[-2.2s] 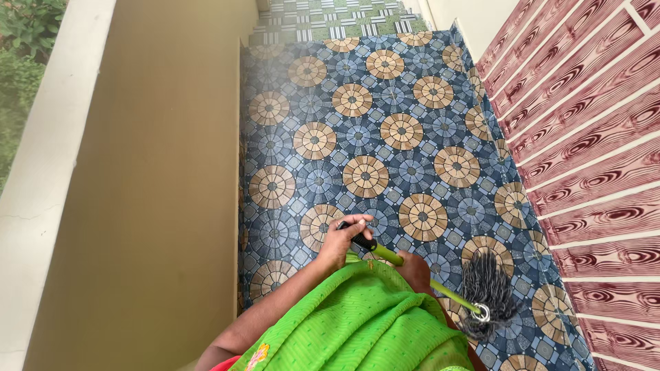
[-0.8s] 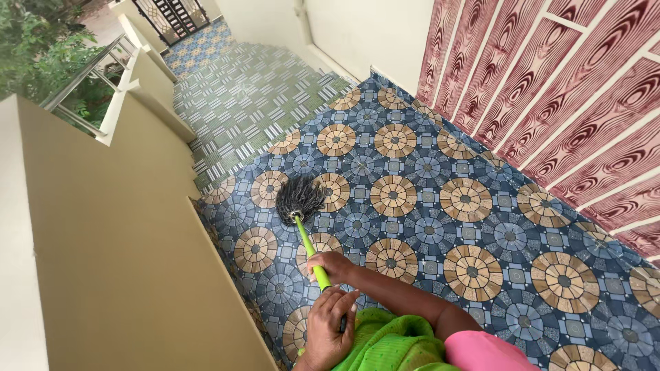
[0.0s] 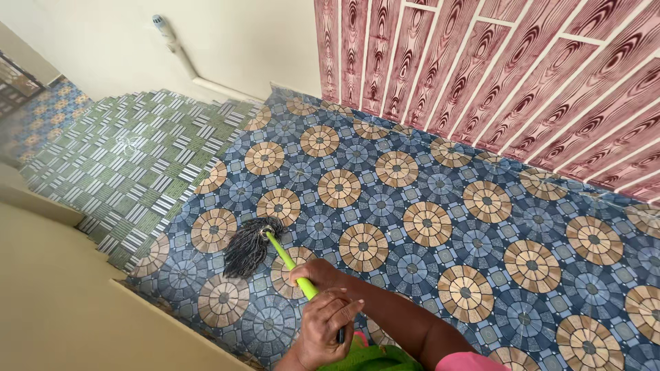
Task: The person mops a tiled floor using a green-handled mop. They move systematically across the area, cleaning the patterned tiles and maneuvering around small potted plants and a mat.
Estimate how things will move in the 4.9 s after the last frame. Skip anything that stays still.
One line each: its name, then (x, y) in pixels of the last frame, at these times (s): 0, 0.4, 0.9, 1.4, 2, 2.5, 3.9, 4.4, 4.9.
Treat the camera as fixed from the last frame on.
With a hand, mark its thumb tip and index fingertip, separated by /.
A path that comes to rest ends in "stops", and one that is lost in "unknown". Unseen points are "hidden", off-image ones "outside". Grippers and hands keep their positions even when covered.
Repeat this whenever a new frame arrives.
green-handled string mop: (280, 251) (413, 256) outside outside (476, 306) (343, 302) outside outside outside
left hand: (349, 319)/(361, 302) outside/(448, 369) outside outside outside outside outside outside outside
right hand: (298, 290)/(299, 287) (398, 295)/(397, 290) (463, 361)/(472, 346) outside (455, 313)/(452, 312) (366, 329)/(366, 315) outside/(523, 365) outside (479, 349)/(484, 343)

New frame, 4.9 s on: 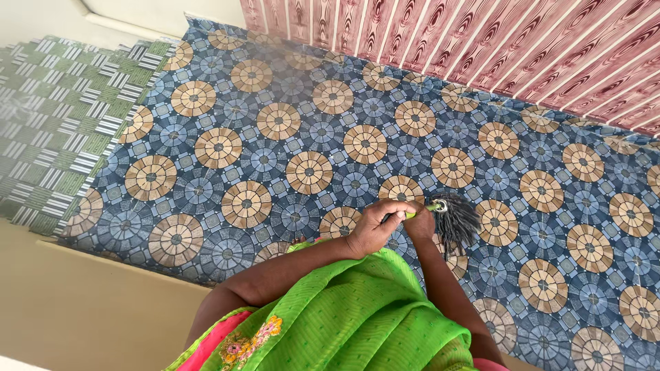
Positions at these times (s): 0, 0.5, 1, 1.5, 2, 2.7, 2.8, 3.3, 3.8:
green-handled string mop: (432, 208) (327, 174) (280, 214) (358, 188) (452, 223) (458, 282) (454, 267) (381, 182) (285, 191)
left hand: (403, 214)/(411, 209) (403, 237)/(411, 230) (416, 251)/(421, 245) (438, 277)/(444, 273) (432, 247)/(438, 246) (400, 196)/(405, 204) (397, 196)/(403, 206) (391, 220)/(384, 220) (416, 246)/(402, 245)
right hand: (401, 212)/(405, 206) (333, 200)/(336, 193) (316, 237)/(314, 227) (370, 217)/(371, 207) (423, 231)/(428, 226) (415, 244)/(420, 243) (413, 237)/(416, 237) (371, 199)/(373, 197) (314, 220)/(315, 210)

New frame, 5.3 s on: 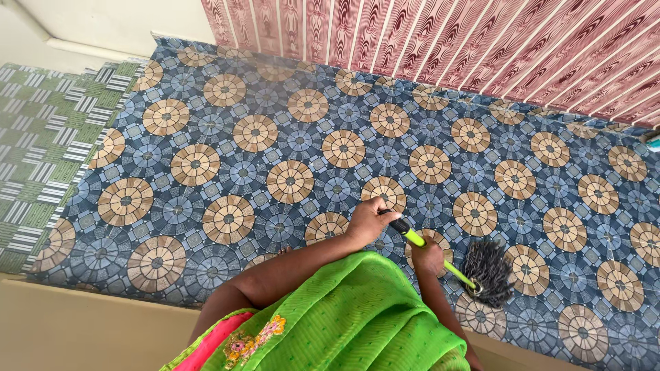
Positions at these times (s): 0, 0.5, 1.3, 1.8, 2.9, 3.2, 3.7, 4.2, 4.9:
green-handled string mop: (456, 272) (453, 252) (268, 100) (129, 148) (304, 167) (377, 168) (446, 237) (442, 268) (353, 166)
left hand: (399, 214)/(385, 215) (400, 216)/(394, 213) (286, 159)/(276, 157) (209, 165)/(196, 168) (407, 227)/(397, 217) (413, 244)/(415, 235) (393, 217)/(401, 213) (398, 199)/(406, 198) (374, 213)/(379, 205)
right hand: (409, 238)/(420, 237) (417, 229)/(420, 226) (274, 135)/(271, 132) (176, 182)/(175, 184) (341, 199)/(333, 185) (379, 189)/(376, 189) (398, 234)/(406, 228) (400, 240)/(409, 233) (350, 194)/(349, 191)

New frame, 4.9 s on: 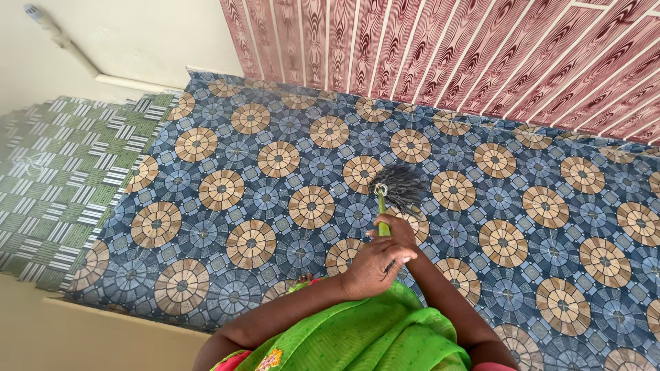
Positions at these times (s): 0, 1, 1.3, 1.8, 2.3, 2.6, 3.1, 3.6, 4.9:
green-handled string mop: (382, 206) (254, 270) (284, 237) (404, 207) (493, 289) (496, 317) (493, 313) (510, 293) (506, 230)
left hand: (406, 260)/(412, 253) (389, 248)/(387, 243) (410, 269)/(411, 262) (440, 299)/(449, 299) (450, 293)/(463, 293) (444, 272)/(454, 273) (441, 273)/(450, 275) (478, 259)/(493, 256) (485, 222)/(486, 222)
right hand: (376, 231)/(376, 228) (294, 275)/(293, 267) (314, 257)/(317, 250) (398, 238)/(406, 227) (450, 284)/(456, 280) (451, 289)/(453, 285) (449, 292)/(451, 287) (471, 286)/(486, 281) (469, 238)/(482, 230)

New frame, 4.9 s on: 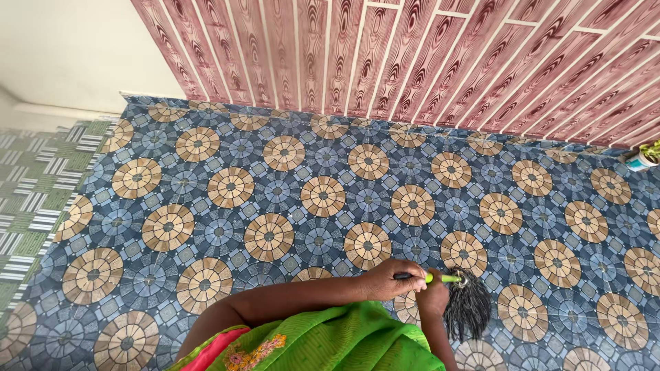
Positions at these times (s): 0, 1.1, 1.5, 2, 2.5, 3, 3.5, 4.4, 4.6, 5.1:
green-handled string mop: (449, 278) (71, 285) (24, 341) (24, 185) (114, 94) (209, 117) (284, 203) (209, 214) (155, 212) (142, 260)
left hand: (421, 285)/(423, 283) (164, 268)/(160, 269) (116, 232)/(112, 237) (112, 138)/(107, 140) (144, 124)/(139, 117) (204, 163)/(203, 156) (226, 235)/(232, 233) (137, 255)/(142, 248) (141, 264)/(140, 255) (263, 270)/(263, 258)
right hand: (418, 278)/(430, 268) (144, 291)/(137, 278) (117, 320)/(102, 318) (92, 207)/(85, 198) (146, 139)/(146, 132) (232, 153)/(227, 148) (277, 225)/(284, 217) (213, 241)/(221, 233) (182, 243)/(188, 239) (199, 280)/(195, 270)

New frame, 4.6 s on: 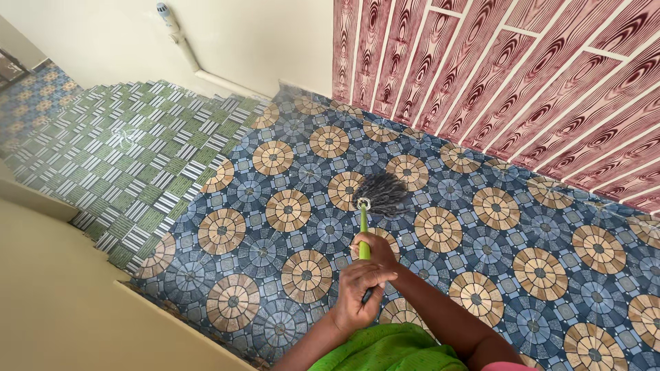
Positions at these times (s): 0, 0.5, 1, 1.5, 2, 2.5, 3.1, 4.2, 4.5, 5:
green-handled string mop: (363, 222) (338, 262) (456, 273) (622, 346) outside outside (513, 362) (476, 347) (547, 360) outside
left hand: (383, 282)/(392, 277) (473, 324)/(477, 313) outside outside outside outside outside outside outside outside
right hand: (353, 249)/(357, 248) (361, 292)/(362, 282) (451, 306)/(458, 294) (566, 367)/(571, 352) outside outside (477, 355)/(476, 346) (469, 370)/(470, 359) outside/(519, 370) outside

